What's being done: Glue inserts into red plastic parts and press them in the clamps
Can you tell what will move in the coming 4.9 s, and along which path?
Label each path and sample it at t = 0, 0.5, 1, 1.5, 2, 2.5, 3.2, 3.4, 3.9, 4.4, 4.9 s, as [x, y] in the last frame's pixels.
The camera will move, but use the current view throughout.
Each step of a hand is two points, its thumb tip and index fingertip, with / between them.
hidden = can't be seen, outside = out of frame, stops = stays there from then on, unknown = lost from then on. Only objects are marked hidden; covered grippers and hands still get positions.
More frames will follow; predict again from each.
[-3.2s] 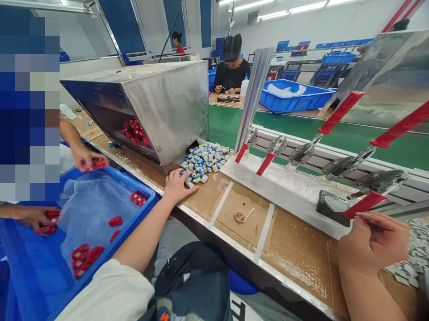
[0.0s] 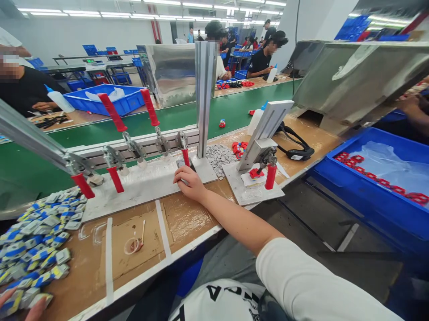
pile of small grey, blue and yellow inserts: [39, 245] [48, 256] [70, 243] [54, 253] [48, 255] [38, 264] [47, 256] [43, 260] [43, 267] [62, 257] [53, 261]
right hand: [179, 179]/[175, 184] [173, 193]/[169, 199] [174, 192]/[171, 198] [174, 192]/[172, 198] [174, 192]/[172, 198] [174, 192]/[172, 198] [71, 265]/[58, 246] [86, 271]/[64, 257] [18, 246]/[28, 228] [34, 231]/[50, 213] [47, 223]/[44, 212]

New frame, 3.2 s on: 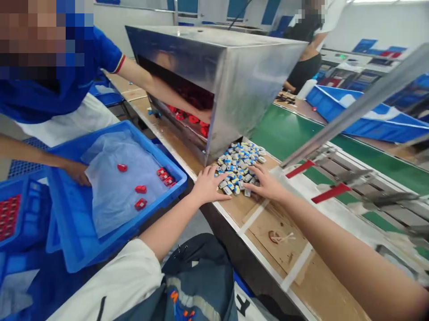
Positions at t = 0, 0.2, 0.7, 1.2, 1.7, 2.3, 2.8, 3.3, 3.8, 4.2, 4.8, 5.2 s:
pile of small grey, blue and yellow inserts: [239, 167] [237, 167] [236, 169] [235, 171] [236, 170] [239, 167] [242, 171] [242, 171] [239, 177] [238, 179] [235, 181] [234, 181]
left hand: [230, 200]/[227, 174] [228, 199]/[225, 177] [229, 203]/[228, 177] [227, 197]/[229, 178] [228, 197]/[230, 179] [240, 212]/[247, 191] [238, 253]/[243, 253] [259, 248]/[262, 249] [255, 151]/[244, 140] [251, 152]/[247, 143] [254, 157]/[253, 149] [258, 157]/[258, 151]
right hand: [242, 185]/[245, 169] [241, 195]/[243, 177] [248, 154]/[252, 148] [241, 148]/[248, 146] [250, 152]/[254, 145] [259, 187]/[257, 178] unknown

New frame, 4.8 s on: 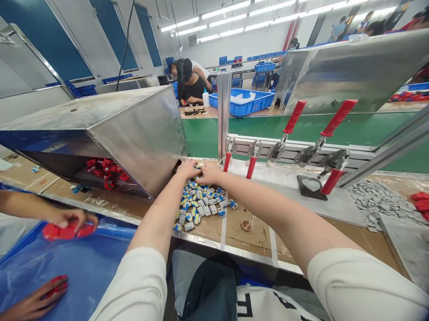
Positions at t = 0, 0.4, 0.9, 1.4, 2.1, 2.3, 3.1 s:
left hand: [200, 171]/[197, 164] [202, 169]/[201, 164] [203, 168]/[200, 160] [197, 196]/[193, 188] [197, 221]/[188, 203] [197, 222]/[189, 202] [193, 222]/[181, 205]
right hand: [195, 181]/[202, 170] [196, 181]/[203, 170] [197, 179]/[199, 174] [195, 181]/[196, 175] [197, 175]/[197, 173] [199, 184]/[196, 183] [181, 179]/[180, 169]

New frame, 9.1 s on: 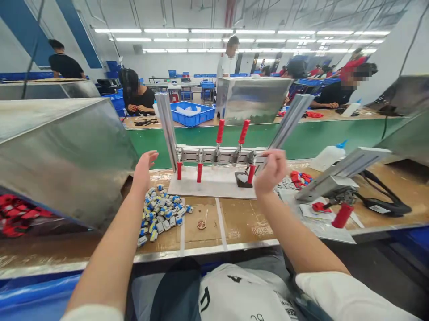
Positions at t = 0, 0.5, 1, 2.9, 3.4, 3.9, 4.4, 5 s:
aluminium fixture with red-handled toggle clamps: [218, 163] [220, 162] hidden [200, 163] stops
left hand: [144, 155]/[154, 154] [164, 135]/[175, 139] [167, 159]/[165, 161] [152, 241]/[130, 229] [158, 242]/[139, 224] [155, 236]/[142, 219] [154, 236]/[141, 219] [146, 230]/[140, 214]

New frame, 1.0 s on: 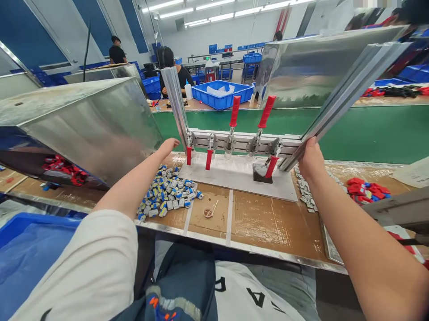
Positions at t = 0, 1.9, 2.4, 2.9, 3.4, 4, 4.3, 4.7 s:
left hand: [185, 142]/[185, 145] [162, 214]/[146, 200] [167, 217]/[153, 197] [165, 211]/[156, 194] [164, 211]/[155, 194] [159, 204]/[156, 189] [170, 210]/[157, 192] [171, 210]/[159, 193]

